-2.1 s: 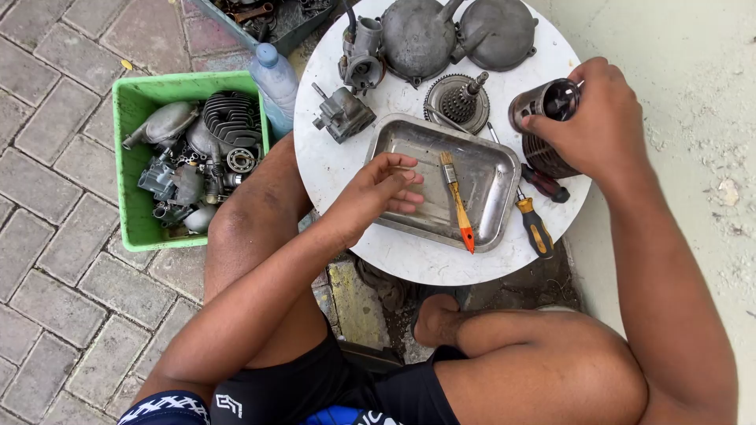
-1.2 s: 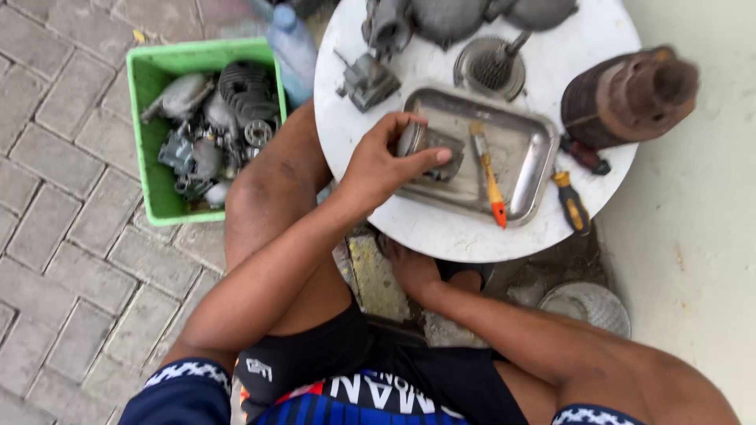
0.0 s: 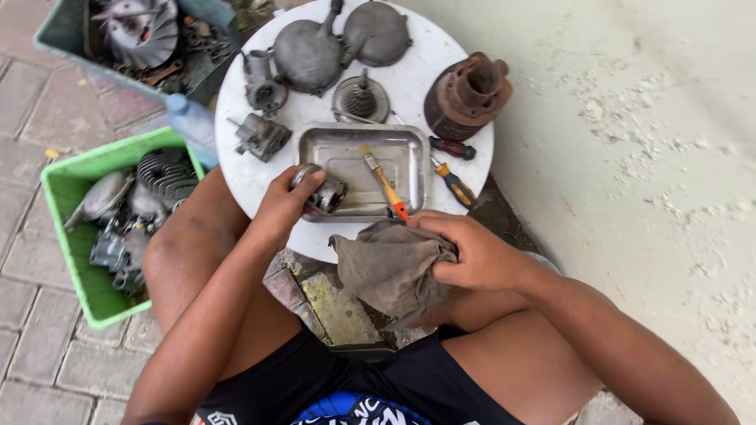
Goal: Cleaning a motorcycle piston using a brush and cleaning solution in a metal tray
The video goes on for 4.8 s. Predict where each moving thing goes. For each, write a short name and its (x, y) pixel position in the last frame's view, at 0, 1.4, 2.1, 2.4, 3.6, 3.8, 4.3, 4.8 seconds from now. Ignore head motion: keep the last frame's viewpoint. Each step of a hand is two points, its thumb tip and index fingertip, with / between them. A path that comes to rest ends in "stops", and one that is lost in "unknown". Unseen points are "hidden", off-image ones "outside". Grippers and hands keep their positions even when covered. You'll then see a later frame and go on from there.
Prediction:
metal motorcycle piston: (319, 190) (323, 176) (337, 174) (326, 167) (291, 169) (309, 173) (314, 175) (305, 180)
orange-handled paintbrush: (385, 184) (385, 184) (385, 184) (385, 184) (363, 155) (361, 158) (372, 170) (355, 175)
brown cloth rag: (390, 269) (460, 97) stops
left hand: (322, 172)/(318, 170) (332, 164)/(321, 151) (338, 186)/(318, 148) (323, 169)/(316, 146) (259, 152)/(300, 152) (282, 157)/(314, 156) (296, 162)/(308, 157) (285, 161)/(306, 163)
right hand: (435, 266)/(418, 249) (442, 104)/(471, 45) (353, 196)/(353, 160) (344, 168)/(344, 186) (372, 151)/(373, 143) (362, 155)/(363, 153) (366, 171)/(362, 173) (354, 180)/(344, 178)

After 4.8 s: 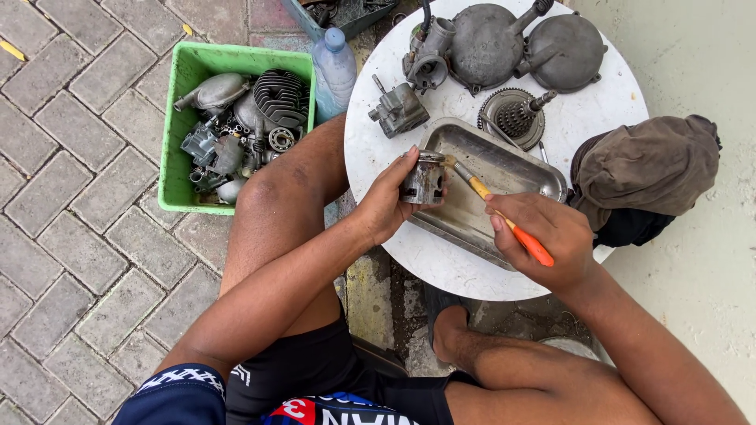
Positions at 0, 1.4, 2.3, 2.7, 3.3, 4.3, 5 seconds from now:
metal motorcycle piston: (424, 178) (432, 184) (427, 174) (428, 179) (430, 175) (444, 188) (443, 190)
orange-handled paintbrush: (496, 208) (524, 200) (521, 195) (498, 198) (485, 205) (499, 211) (495, 209)
left hand: (417, 150)/(431, 160) (415, 148)/(451, 178) (411, 143)/(440, 150) (418, 143)/(439, 149) (407, 148)/(418, 142) (459, 210)/(455, 155) (450, 212)/(451, 161)
right hand: (495, 215)/(485, 207) (531, 197)/(515, 195) (524, 190)/(508, 187) (501, 192)/(486, 190) (485, 200)/(471, 199) (498, 212)/(485, 204) (492, 202)/(482, 209)

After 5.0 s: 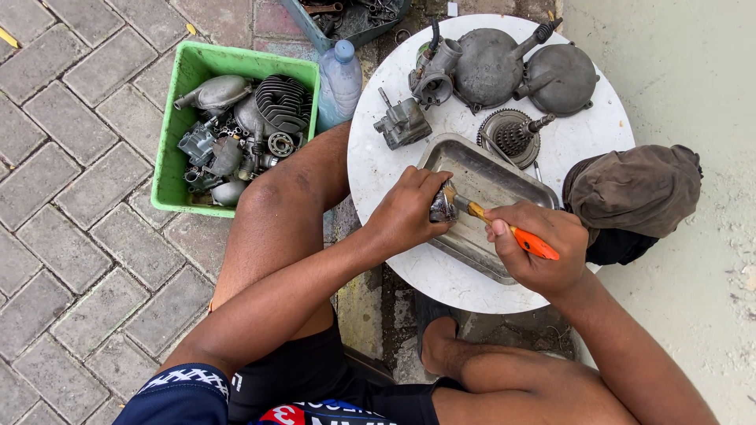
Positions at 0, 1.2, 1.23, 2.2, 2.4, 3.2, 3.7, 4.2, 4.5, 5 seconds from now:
metal motorcycle piston: (442, 202) (434, 190) (436, 191) (437, 194) (433, 187) (433, 194) (439, 204) (436, 202) (440, 205) (415, 183)
orange-handled paintbrush: (497, 222) (525, 228) (530, 230) (521, 210) (505, 214) (512, 207) (522, 215) (509, 215) (514, 210) (475, 191)
left hand: (447, 223)/(451, 174) (423, 154)/(449, 185) (427, 157)/(451, 186) (430, 163)/(457, 176) (422, 156)/(450, 176) (427, 158)/(452, 187) (441, 169)/(456, 199) (440, 165)/(455, 199) (437, 174)/(447, 183) (398, 152)/(415, 151)
right hand: (495, 215)/(484, 222) (521, 225)/(507, 225) (524, 225)/(509, 224) (523, 201)/(505, 201) (509, 209)/(493, 207) (511, 201)/(497, 199) (525, 202)/(513, 212) (507, 211)/(494, 215) (507, 212)/(496, 207) (471, 192)/(463, 181)

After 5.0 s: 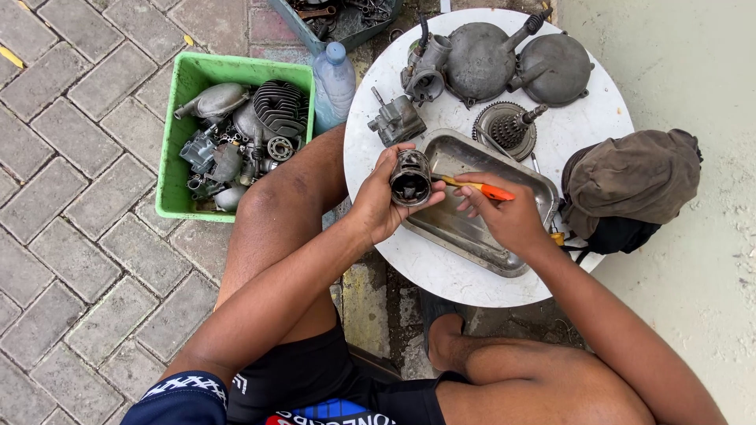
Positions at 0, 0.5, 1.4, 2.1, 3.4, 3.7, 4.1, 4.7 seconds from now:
metal motorcycle piston: (411, 181) (406, 181) (420, 192) (423, 185) (450, 194) (430, 169) (422, 177) (420, 181)
orange-handled paintbrush: (470, 185) (485, 184) (441, 216) (446, 213) (523, 181) (489, 186) (472, 195) (475, 222)
left hand: (393, 151)/(410, 148) (393, 151)/(422, 165) (410, 159)/(431, 167) (413, 153)/(436, 163) (463, 213)/(472, 182) (415, 150)/(426, 132) (406, 154)/(436, 149) (411, 160)/(418, 145)
right hand: (466, 186)/(458, 176) (486, 184)/(479, 182) (432, 213)/(427, 208) (437, 215)/(429, 204) (520, 174)/(516, 175) (490, 195)/(489, 177) (466, 194)/(460, 192) (468, 223)/(461, 215)

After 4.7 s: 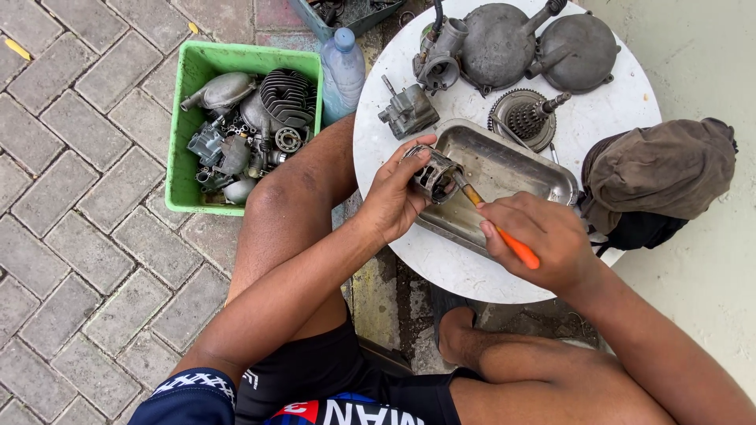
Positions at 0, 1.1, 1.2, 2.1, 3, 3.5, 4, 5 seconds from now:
metal motorcycle piston: (433, 175) (433, 176) (433, 173) (441, 174) (447, 183) (456, 174) (459, 183) (464, 178)
orange-handled paintbrush: (493, 221) (500, 202) (485, 212) (484, 198) (495, 196) (520, 185) (540, 173) (472, 266)
left hand: (425, 153)/(432, 137) (422, 144)/(452, 146) (424, 144)/(454, 147) (424, 143)/(441, 138) (437, 145)/(449, 154) (442, 157)/(452, 151) (445, 157)/(454, 165) (448, 163)/(450, 173)
right hand: (486, 221)/(478, 213) (504, 205)/(490, 202) (480, 216)/(471, 207) (471, 189)/(460, 185) (481, 199)/(473, 187) (508, 182)/(496, 179) (553, 157)/(526, 164) (466, 281)/(461, 266)

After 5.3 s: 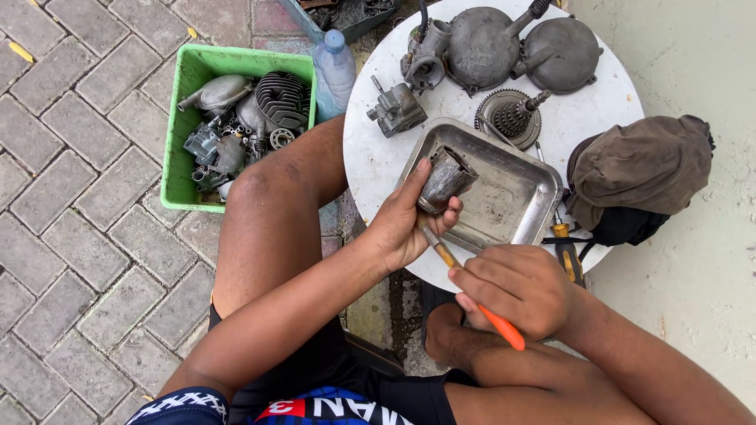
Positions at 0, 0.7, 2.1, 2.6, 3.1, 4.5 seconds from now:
metal motorcycle piston: (445, 181) (458, 189) (436, 201) (449, 169) (446, 166) (425, 184)
orange-handled paintbrush: (468, 281) (555, 275) (519, 306) (511, 269) (530, 272) (520, 265)
left hand: (430, 161)/(441, 175) (434, 164)/(463, 178) (408, 167)/(452, 182) (426, 132)/(467, 154) (410, 121)/(470, 149) (399, 141)/(445, 167)
right hand: (461, 290)/(455, 278) (556, 292)/(547, 272) (560, 335)/(535, 300) (516, 289)/(513, 264) (557, 287)/(542, 270) (540, 283)/(526, 261)

